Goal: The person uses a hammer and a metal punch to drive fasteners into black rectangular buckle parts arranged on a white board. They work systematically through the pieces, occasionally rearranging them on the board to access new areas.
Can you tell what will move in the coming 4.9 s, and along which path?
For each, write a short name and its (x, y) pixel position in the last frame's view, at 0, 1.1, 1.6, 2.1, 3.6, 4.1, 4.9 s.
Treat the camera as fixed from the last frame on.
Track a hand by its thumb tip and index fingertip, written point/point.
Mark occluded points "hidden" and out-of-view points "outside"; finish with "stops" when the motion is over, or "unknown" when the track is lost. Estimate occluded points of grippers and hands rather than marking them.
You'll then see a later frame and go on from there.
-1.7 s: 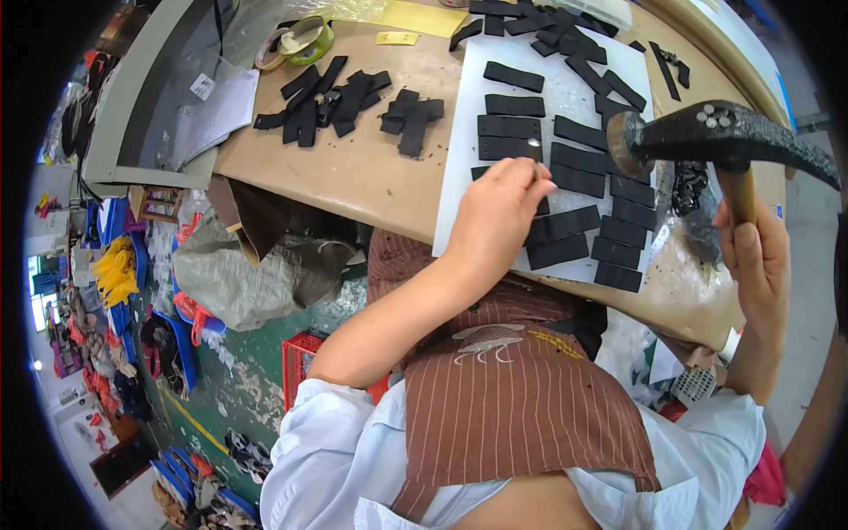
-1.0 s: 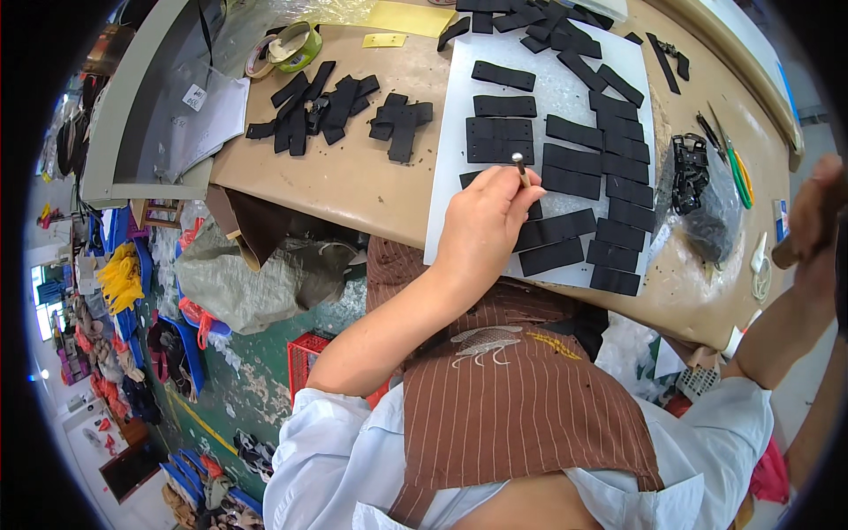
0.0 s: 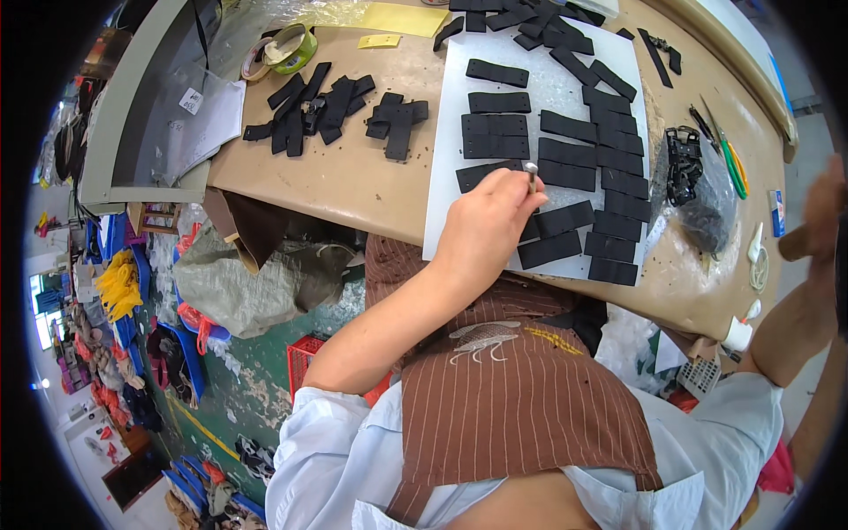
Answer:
hammer with wooden handle: hidden (616, 193) (661, 163) (677, 124) (753, 156) (686, 173) (735, 178)
metal punch: (531, 178) (442, 203) (442, 190) (445, 189) (505, 183) (504, 183) (472, 167)
left hand: (536, 198)/(526, 193) (455, 216)/(459, 207) (460, 209)/(458, 207) (468, 212)/(452, 212) (517, 207)/(506, 213) (520, 210)/(507, 202) (496, 181)/(498, 184)

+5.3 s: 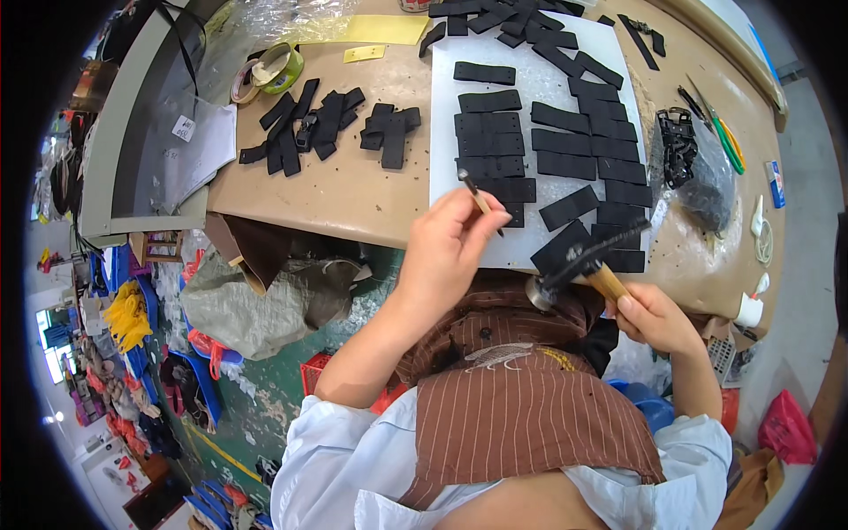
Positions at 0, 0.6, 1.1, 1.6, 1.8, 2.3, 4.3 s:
hammer with wooden handle: (592, 265) (670, 218) (611, 229) (643, 245) (748, 169) (794, 284) (824, 296)
metal punch: (477, 196) (504, 213) (510, 203) (517, 199) (520, 198) (541, 215) (578, 196)
left hand: (495, 215)/(493, 216) (523, 231)/(527, 221) (525, 218)/(527, 212) (544, 238)/(538, 224) (539, 223)/(522, 218) (546, 231)/(538, 221) (589, 218)/(577, 215)
right hand: (620, 298)/(612, 320) (679, 268)/(666, 278) (635, 270)/(646, 272) (684, 270)/(682, 234) (750, 259)/(717, 243) unknown

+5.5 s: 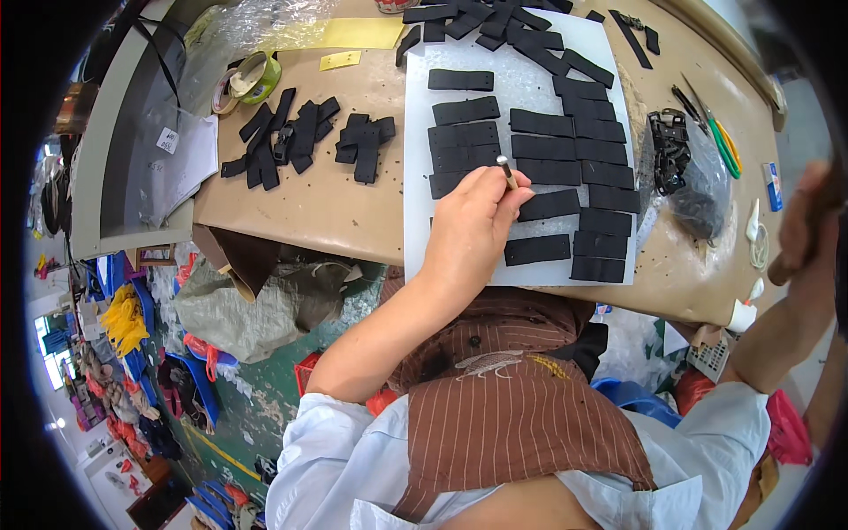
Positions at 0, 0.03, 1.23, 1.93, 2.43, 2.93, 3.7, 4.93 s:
hammer with wooden handle: (802, 252) (801, 258) (751, 170) (769, 176) (800, 158) (814, 297) (701, 153) (809, 236)
metal punch: (509, 174) (513, 175) (531, 151) (559, 171) (560, 168) (591, 195) (507, 134) (529, 141)
left hand: (519, 194)/(516, 192) (522, 195)/(518, 192) (550, 172)/(546, 173) (569, 193)/(565, 190) (578, 197)/(563, 194) (584, 214)/(576, 201) (519, 153)/(518, 148) (536, 163)/(522, 160)
right hand: (796, 211)/(767, 173) (815, 218)/(784, 179) (764, 241)/(736, 235) (783, 245)/(753, 229) (784, 250)/(756, 236) (841, 296)/(808, 238) (725, 211)/(703, 207) (820, 179)/(801, 180)

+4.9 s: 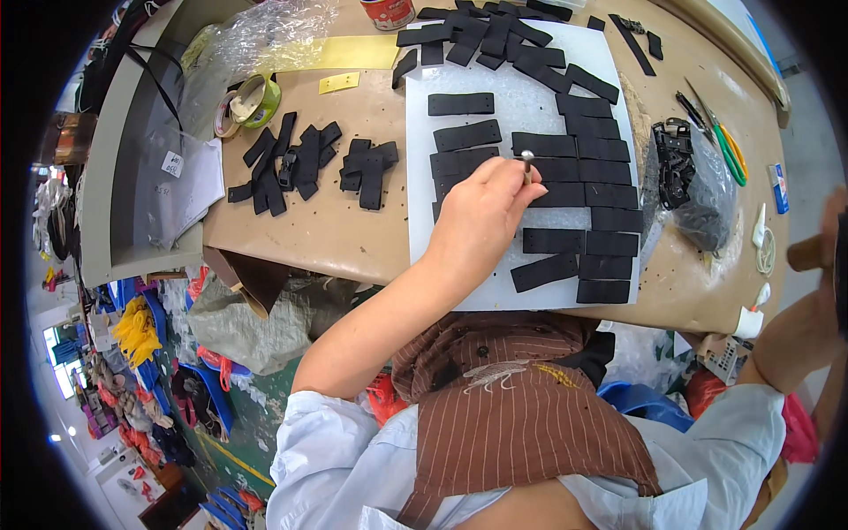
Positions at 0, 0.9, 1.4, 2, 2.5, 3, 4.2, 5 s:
hammer with wooden handle: (808, 252) (778, 164) (701, 170) (668, 193) (711, 169) (734, 136) (673, 90) (788, 135)
metal punch: (527, 166) (558, 160) (561, 162) (527, 143) (496, 128) (491, 138) (501, 139) (546, 131)
left hand: (535, 188)/(521, 186) (570, 177)/(565, 180) (577, 190)/(563, 179) (580, 205)/(572, 190) (513, 140)/(514, 137) (511, 151)/(505, 152) (513, 160)/(502, 153) (564, 151)/(558, 154)
right hand: (821, 195)/(802, 193) (792, 239)/(763, 225) (754, 245)/(738, 219) (767, 241)/(754, 236) (735, 230)/(712, 233) (753, 203)/(725, 192) (748, 160)/(722, 158) (799, 219)/(770, 202)

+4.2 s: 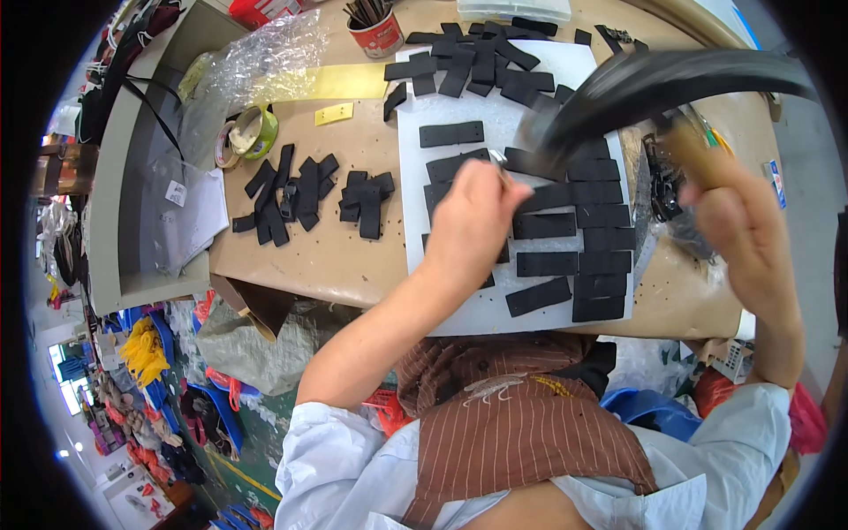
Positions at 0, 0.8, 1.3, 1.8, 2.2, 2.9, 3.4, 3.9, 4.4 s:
hammer with wooden handle: (669, 113) (791, 149) (770, 125) (815, 269) (755, 144) (714, 115) (654, 53) (725, 11) (735, 160)
metal punch: (500, 163) (545, 153) (543, 150) (581, 176) (495, 111) (490, 132) (497, 125) (523, 141) (557, 132)
left hand: (512, 184)/(501, 177) (562, 173)/(557, 175) (560, 176)/(551, 173) (582, 197)/(570, 189) (523, 119)/(524, 125) (507, 144)/(511, 141) (508, 149)/(502, 151) (518, 152)/(510, 151) (566, 155)/(559, 155)
right hand: (746, 185)/(720, 182) (800, 239)/(771, 220) (783, 215)/(744, 207) unknown

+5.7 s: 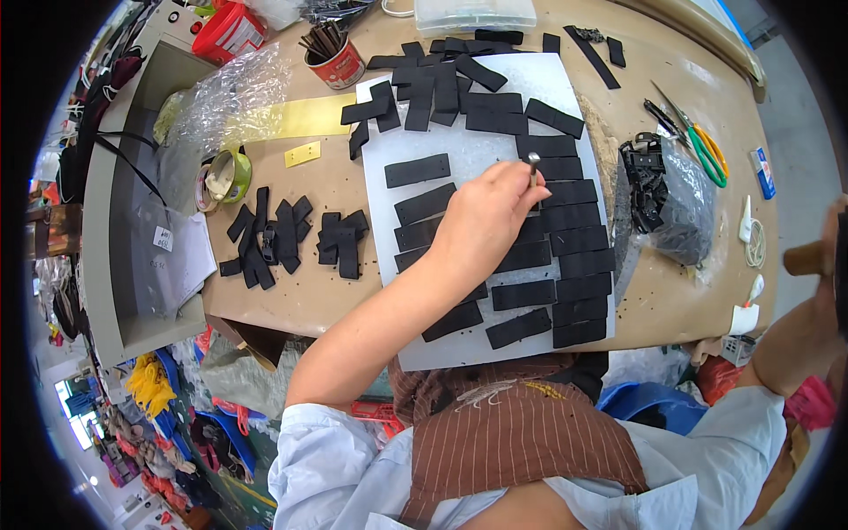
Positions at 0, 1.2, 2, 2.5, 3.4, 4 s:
hammer with wooden handle: hidden (626, 210) (629, 234) (574, 153) outside (746, 37)
metal punch: (533, 168) (497, 150) (456, 125) (439, 137) (460, 137) (452, 145)
black rectangular strap piece: (546, 146) (546, 146) (492, 156) (477, 153) stops
left hand: (539, 191)/(528, 183) (518, 157)/(511, 164) (470, 139)/(464, 141) (453, 146)/(458, 144) (467, 155)/(454, 152) (466, 157)/(455, 160)

